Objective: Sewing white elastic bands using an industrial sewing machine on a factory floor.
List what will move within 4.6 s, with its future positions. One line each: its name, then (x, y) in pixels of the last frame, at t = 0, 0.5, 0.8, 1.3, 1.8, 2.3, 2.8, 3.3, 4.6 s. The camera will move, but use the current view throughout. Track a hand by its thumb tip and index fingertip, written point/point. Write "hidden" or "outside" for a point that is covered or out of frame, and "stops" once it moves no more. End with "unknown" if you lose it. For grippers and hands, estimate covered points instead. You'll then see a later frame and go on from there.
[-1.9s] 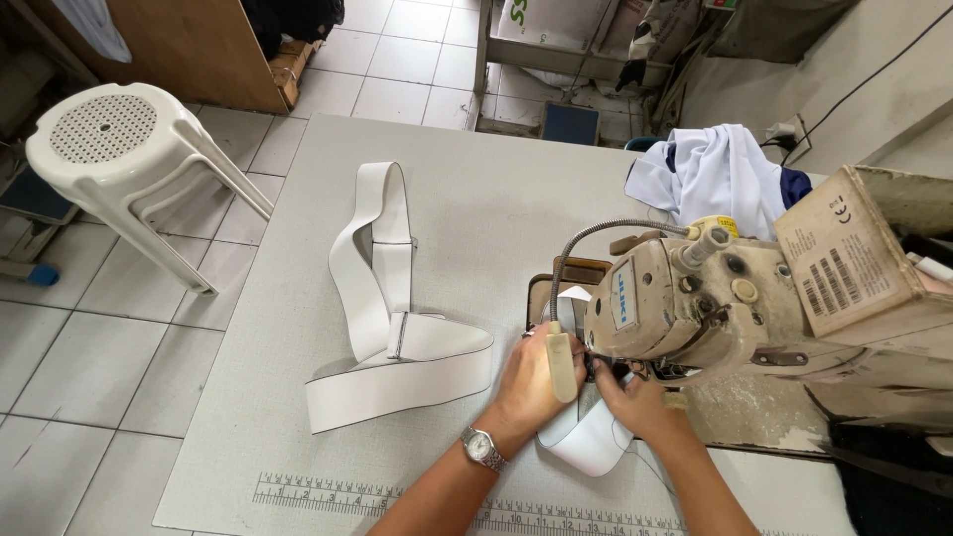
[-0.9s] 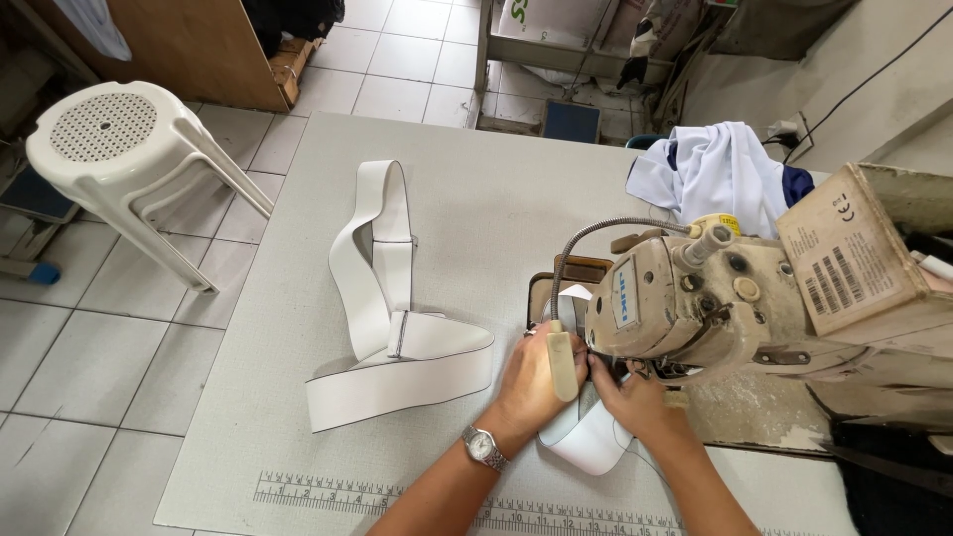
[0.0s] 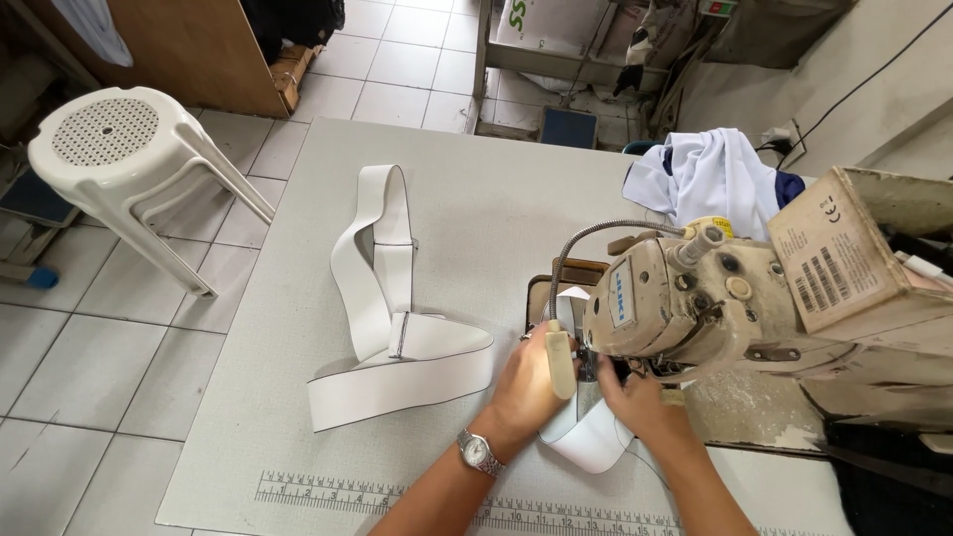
white elastic band loop: (584, 417) (592, 428) (603, 426) (610, 442) (643, 437) (644, 431) (648, 433) (621, 433) (584, 404)
large black scissors: (888, 469) (888, 469) (888, 469) (888, 469) (900, 473) (916, 467) (753, 470) (725, 445) (909, 460)
left hand: (578, 362)/(571, 341) (586, 375)/(579, 381) (602, 391)/(594, 390) (616, 409)/(614, 403) (613, 414)/(610, 412) (617, 421)/(616, 419) (630, 428)/(623, 431) (628, 433)/(623, 430) (581, 352)/(571, 350)
right hand: (602, 363)/(623, 365) (597, 396)/(593, 380) (621, 400)/(615, 391) (622, 416)/(616, 405) (850, 469)/(866, 428) (873, 469)/(882, 442) (710, 473)/(727, 457) (650, 443)/(664, 434) (596, 367)/(632, 370)

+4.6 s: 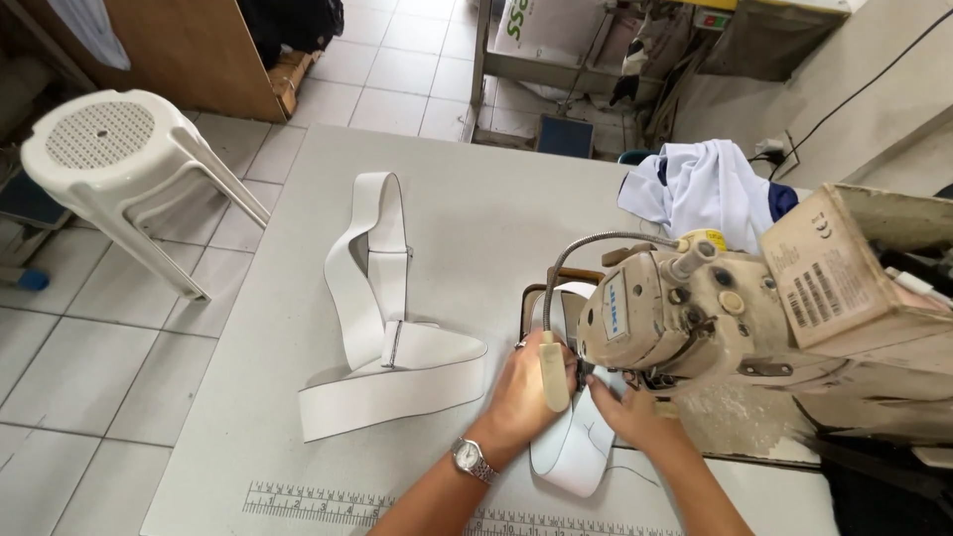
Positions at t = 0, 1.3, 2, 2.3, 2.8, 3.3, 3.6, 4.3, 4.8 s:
white elastic band loop: (575, 417) (577, 426) (577, 428) (575, 428) (584, 446) (560, 421) (575, 406) (586, 384) (588, 385)
left hand: (571, 364)/(561, 362) (577, 369)/(557, 362) (573, 367)/(556, 363) (569, 372)/(561, 365) (596, 432)/(584, 431) (562, 357)/(561, 364) (565, 362)/(554, 380) (550, 397)/(559, 401) (550, 405)/(557, 417)
right hand: (587, 379)/(624, 381) (583, 375)/(592, 358) (584, 373)/(591, 381) (589, 373)/(600, 359) (607, 417)/(594, 406) (573, 424)/(569, 380) (621, 413)/(598, 384) (601, 418)/(592, 393) (594, 424)/(589, 391)

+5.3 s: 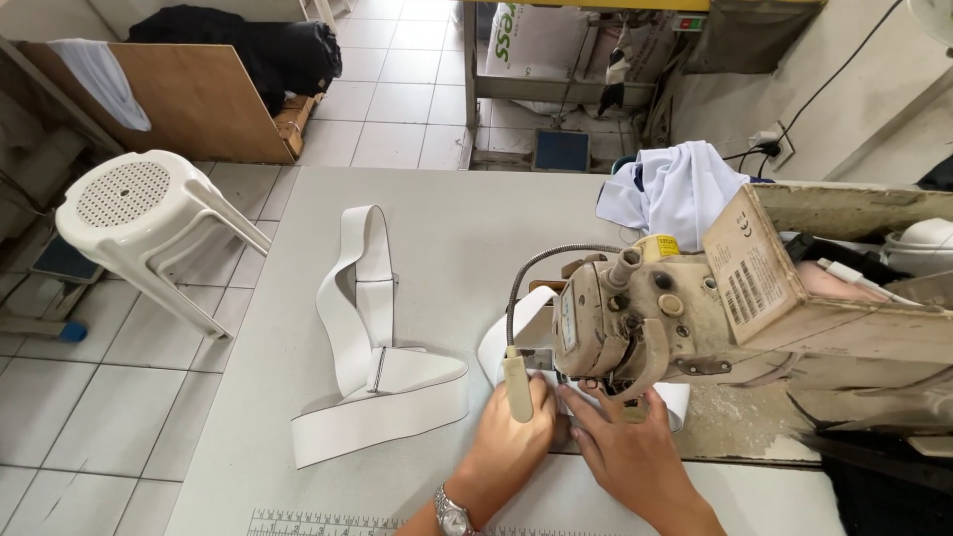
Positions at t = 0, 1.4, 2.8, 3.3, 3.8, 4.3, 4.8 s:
white elastic band loop: (569, 387) (534, 328) (579, 411) (576, 413) (563, 410) (555, 380) (552, 385)
left hand: (540, 404)/(548, 397) (540, 363)/(544, 365) (559, 433)/(533, 429) (550, 418)/(535, 421) (535, 391)/(543, 376) (561, 414)/(539, 399) (538, 420)/(536, 427)
right hand: (579, 428)/(565, 385) (602, 400)/(642, 429) (580, 455)/(581, 404) (574, 449)/(571, 402) (578, 440)/(574, 398) (592, 426)/(575, 394) (571, 460)/(570, 424)

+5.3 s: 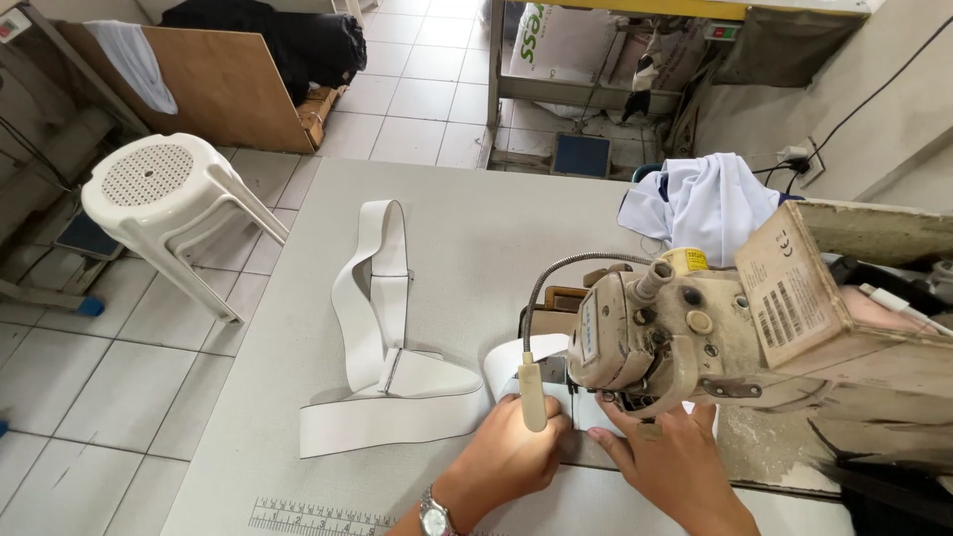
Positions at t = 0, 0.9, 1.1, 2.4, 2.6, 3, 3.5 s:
white elastic band loop: (573, 399) (549, 348) (574, 382) (572, 422) (567, 419) (564, 390) (551, 371)
left hand: (547, 443)/(549, 439) (563, 418)/(559, 417) (596, 460)/(602, 452) (545, 415)/(550, 393) (536, 415)/(554, 373) (579, 441)/(552, 437) (548, 435)/(548, 434)
right hand: (598, 429)/(601, 397) (608, 413)/(649, 450) (622, 431)/(638, 444) (592, 453)/(588, 416) (595, 447)/(587, 413) (603, 443)/(585, 416) (594, 448)/(591, 424)

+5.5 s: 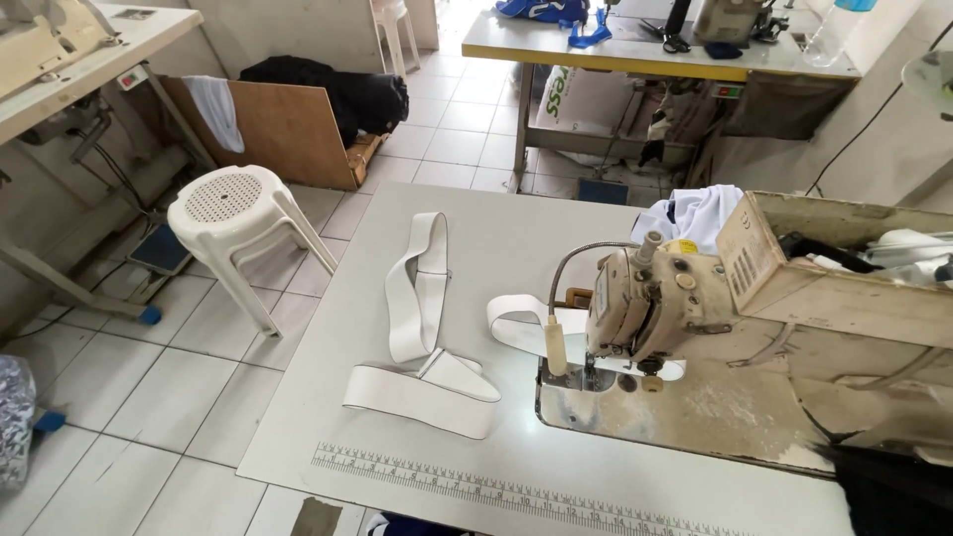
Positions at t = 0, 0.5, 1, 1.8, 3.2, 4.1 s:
white elastic band loop: hidden (618, 525) (572, 523) outside (588, 440) (580, 423)

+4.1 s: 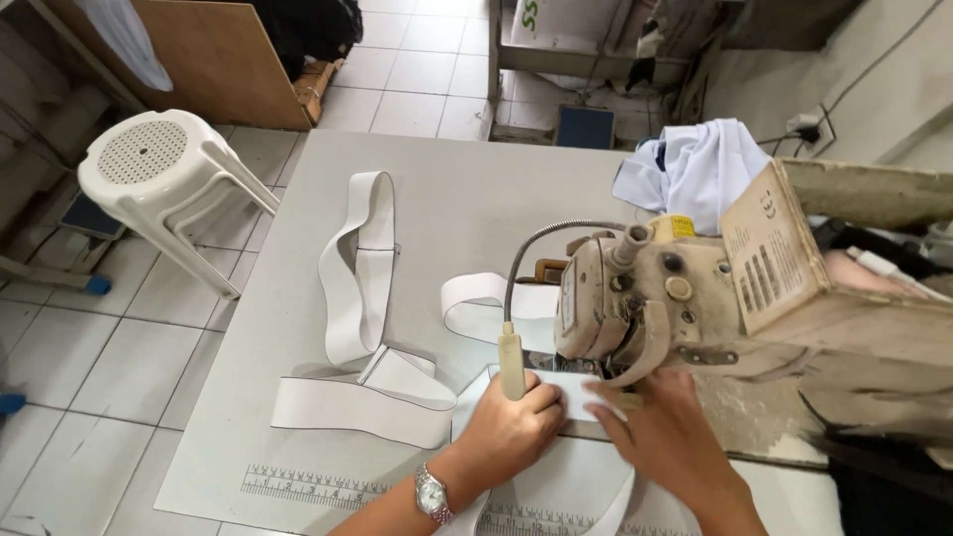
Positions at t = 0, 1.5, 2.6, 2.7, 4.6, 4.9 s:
white elastic band loop: (503, 310) (503, 310) (440, 343) (441, 351) (376, 276) (376, 276)
white elastic band loop: (551, 432) (539, 437) (585, 429) stops
white elastic band loop: (368, 402) (368, 402) (368, 402) (368, 402) (373, 484) (394, 273)
large black scissors: (896, 456) (896, 456) (699, 490) (656, 470) (870, 452) (919, 507)
left hand: (562, 409)/(550, 418) (532, 349)/(547, 330) (495, 368)/(498, 355) (497, 372)/(495, 363) (313, 491)/(358, 428) (327, 283)/(357, 237)
right hand: (590, 414)/(586, 394) (624, 414)/(620, 408) (632, 459)/(653, 440) (576, 422)/(600, 403) (853, 490)/(856, 445) (639, 507)/(641, 462)

